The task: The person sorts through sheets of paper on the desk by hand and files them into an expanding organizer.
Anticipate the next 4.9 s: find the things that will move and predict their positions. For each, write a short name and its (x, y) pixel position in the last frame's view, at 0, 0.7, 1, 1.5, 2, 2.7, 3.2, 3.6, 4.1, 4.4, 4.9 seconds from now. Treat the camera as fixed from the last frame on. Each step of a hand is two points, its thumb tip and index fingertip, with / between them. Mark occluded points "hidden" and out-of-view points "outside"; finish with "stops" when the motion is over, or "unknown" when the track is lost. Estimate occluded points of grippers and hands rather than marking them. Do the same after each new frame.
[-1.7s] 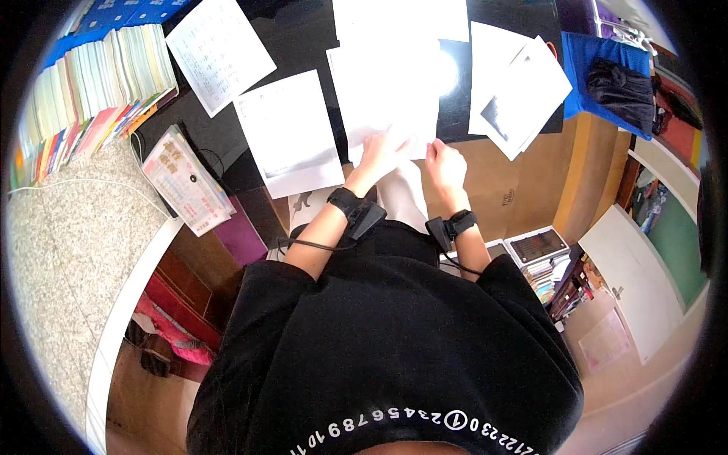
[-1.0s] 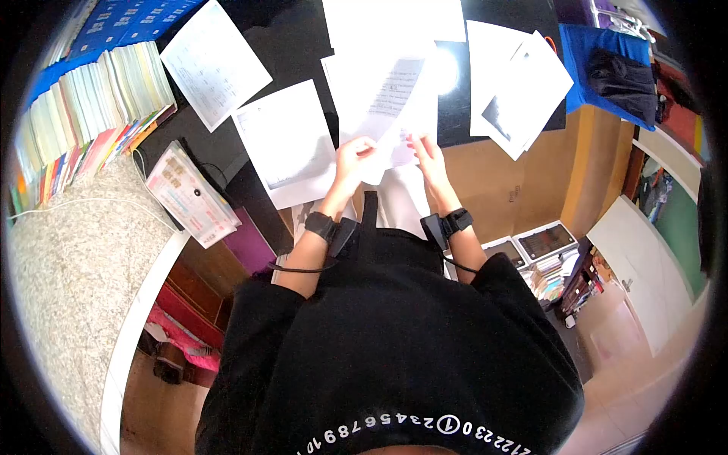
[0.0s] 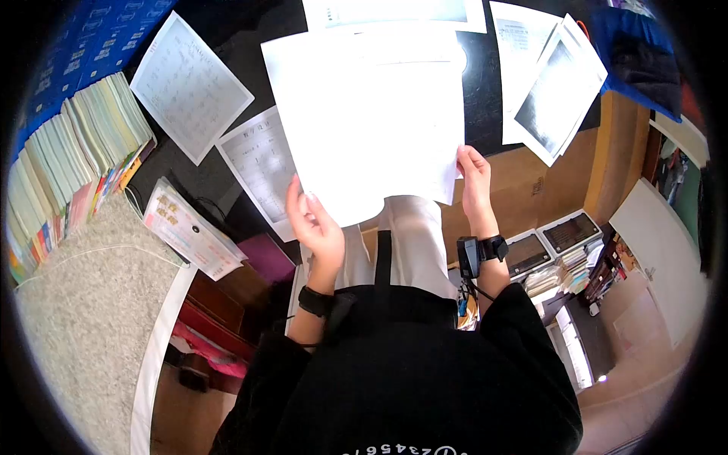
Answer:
thin bunch of handwritten sheets: (330, 125) (415, 122) (428, 123) (398, 137) (414, 137) (422, 137) (438, 137) (437, 138) (348, 150) (345, 152) (334, 150)
stack of annotated worksheets: (412, 119) (379, 119) (379, 119) (379, 119) (379, 119) (379, 119) (379, 119) (379, 119) (411, 125) (410, 124) (426, 114)
left hand: (313, 198)/(301, 181) (426, 177)/(415, 159) (420, 178)/(416, 159) (368, 196)/(365, 163) (425, 184)/(409, 166) (433, 181)/(421, 166) (442, 179)/(430, 162) (432, 180)/(425, 163) (366, 192)/(356, 177) (357, 199)/(343, 176) (368, 194)/(357, 183)
right hand: (460, 148)/(450, 154) (437, 162)/(429, 165) (434, 159)/(437, 155) (448, 148)/(451, 147) (417, 167)/(417, 170) (427, 164)/(429, 169) (447, 158)/(439, 156) (451, 157)/(445, 147) (446, 160)/(455, 140) (446, 157)/(452, 141) (393, 209)/(385, 191)

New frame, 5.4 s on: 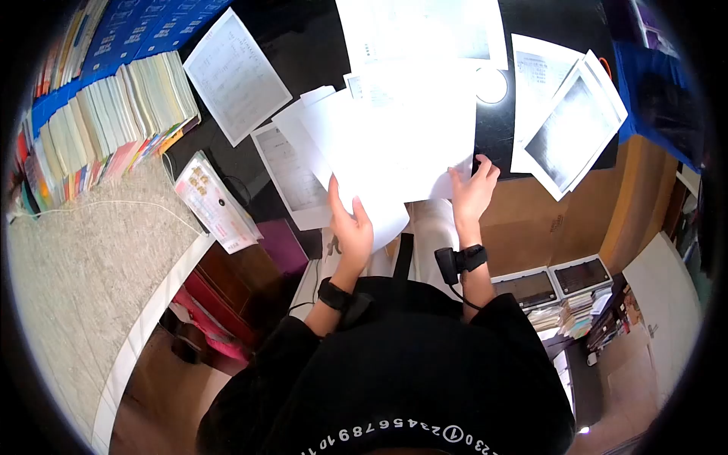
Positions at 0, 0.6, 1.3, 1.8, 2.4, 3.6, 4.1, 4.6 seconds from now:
thin bunch of handwritten sheets: (347, 165) (339, 168) (350, 170) (358, 167) (352, 164) (381, 151) (291, 217) (218, 247)
stack of annotated worksheets: (421, 131) (418, 132) (434, 145) (432, 148) (429, 142) (442, 135) stops
left hand: (355, 197)/(332, 176) (348, 199)/(323, 181) (359, 204)/(337, 182) (360, 201)/(341, 178) (363, 204)/(364, 185) (381, 237)/(386, 215) (304, 314)/(305, 310) (202, 249)/(196, 218)
right hand: (457, 169)/(479, 160) (464, 167)/(475, 161) (472, 189)/(474, 194) (467, 194)/(470, 195) (472, 187)/(474, 191) (402, 242)/(421, 185) (310, 272)/(322, 248) (235, 281)/(236, 266)

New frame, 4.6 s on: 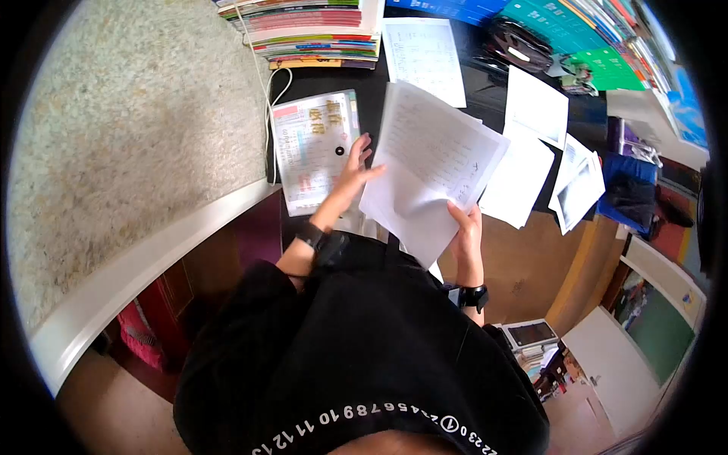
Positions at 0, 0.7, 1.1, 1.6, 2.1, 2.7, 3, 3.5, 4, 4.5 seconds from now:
translucent expanding file organizer: (315, 151) (315, 151) (315, 151) (317, 152) (330, 144) (311, 151) (310, 148) (302, 153) stops
thin bunch of handwritten sheets: (432, 168) (450, 175) (450, 170) (467, 147) (479, 155) (456, 158) (437, 141) (387, 137) (345, 151) (436, 131)
left hand: (385, 167)/(368, 138) (423, 175)/(429, 158) (417, 166)/(419, 157) (352, 179)/(331, 160) (298, 173)/(301, 162) (265, 191)/(267, 179) (261, 193)/(256, 178) (252, 199)/(247, 175) (259, 190)/(253, 180) (257, 197)/(251, 169)
right hand: (450, 204)/(447, 192) (475, 184)/(472, 173) (476, 176)/(472, 166) (473, 183)/(477, 186) (484, 198)/(483, 201) (471, 209)/(468, 214) (453, 185)/(456, 179) (419, 170)/(424, 158) (389, 152)/(384, 128) (439, 167)/(430, 159)

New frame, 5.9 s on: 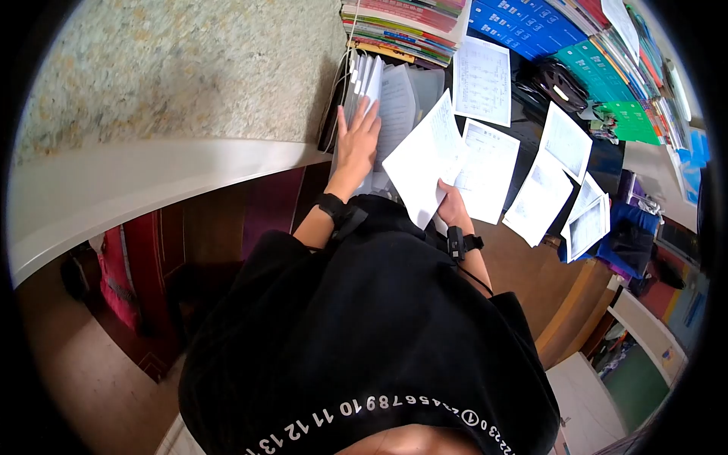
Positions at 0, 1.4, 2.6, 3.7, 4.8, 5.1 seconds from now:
translucent expanding file organizer: (384, 119) (361, 111) (381, 131) (385, 122) (370, 123) (364, 123)
thin bunch of handwritten sheets: (427, 159) (407, 145) (514, 136) (389, 104) (369, 102) (365, 98)
left hand: (369, 141)/(377, 122) (403, 141)/(394, 119) (377, 146)/(380, 120) (378, 152)/(379, 130) (370, 151)/(364, 125) (367, 151)/(360, 124)
right hand: (438, 180)/(430, 175) (426, 165)/(414, 163) (525, 177)/(522, 172) (389, 132)/(398, 129) (372, 129)/(387, 118) (366, 128)/(380, 119)

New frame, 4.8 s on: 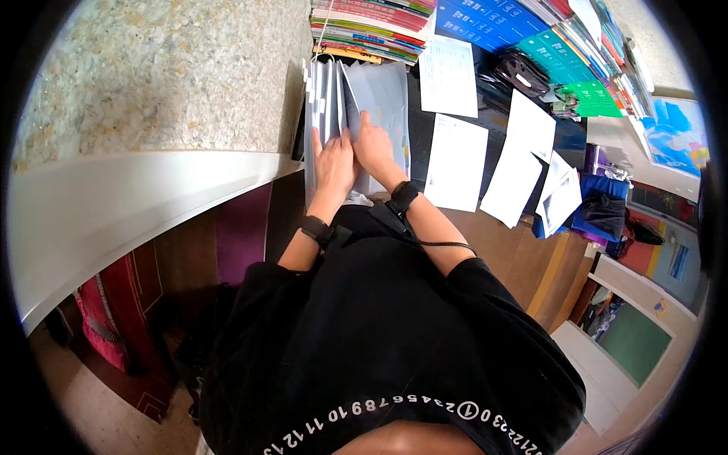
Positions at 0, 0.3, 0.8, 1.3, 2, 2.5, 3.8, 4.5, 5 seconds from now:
translucent expanding file organizer: (357, 125) (350, 127) (347, 130) (328, 129) (344, 129) (352, 127) (352, 133) stops
stack of annotated worksheets: (512, 184) (512, 184) (512, 184) (512, 184) (512, 184) (514, 183) (550, 192) (601, 171) (614, 175)
left hand: (353, 154)/(345, 128) (350, 154)/(341, 128) (345, 144)/(336, 123) (338, 143)/(330, 121) (389, 182)/(389, 165) (439, 179)/(438, 169) (539, 192)/(535, 181) (597, 179)/(594, 160) (610, 183)/(610, 163)
right hand: (352, 131)/(365, 119) (345, 132)/(357, 122) (390, 121)/(400, 105) (369, 143)/(381, 138) (378, 163)/(386, 153) (509, 199)/(509, 200) (557, 230)/(557, 223) (615, 220)/(612, 207) (622, 229)/(619, 209)

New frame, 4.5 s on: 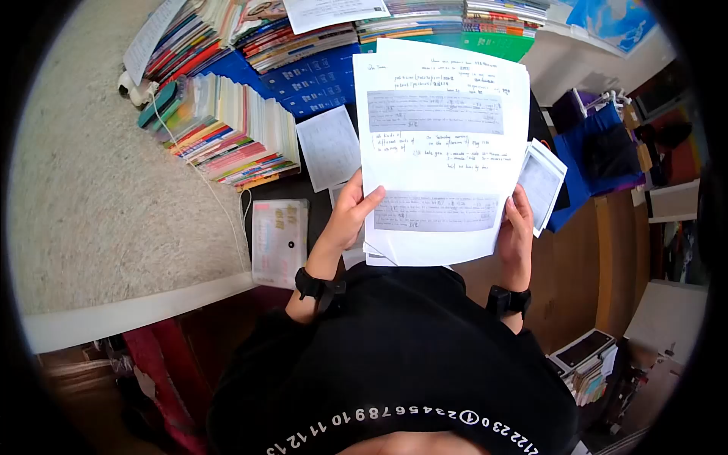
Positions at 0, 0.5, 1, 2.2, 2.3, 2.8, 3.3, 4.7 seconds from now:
stack of annotated worksheets: (438, 156) (447, 148) (455, 150) (454, 164) (456, 164) (451, 174) (441, 178) (436, 190)
left hand: (384, 189)/(386, 165) (382, 186)/(385, 157) (390, 192)/(390, 160) (395, 200)/(397, 174) (397, 200)/(398, 172) (374, 174)/(391, 154) (371, 175)/(383, 152) (357, 178)/(384, 171)
right hand: (510, 197)/(501, 181) (512, 207)/(508, 178) (515, 210)/(556, 176) (499, 215)/(510, 196) (502, 214)/(519, 189) (500, 218)/(519, 185) (494, 220)/(509, 188) (480, 221)/(484, 197)

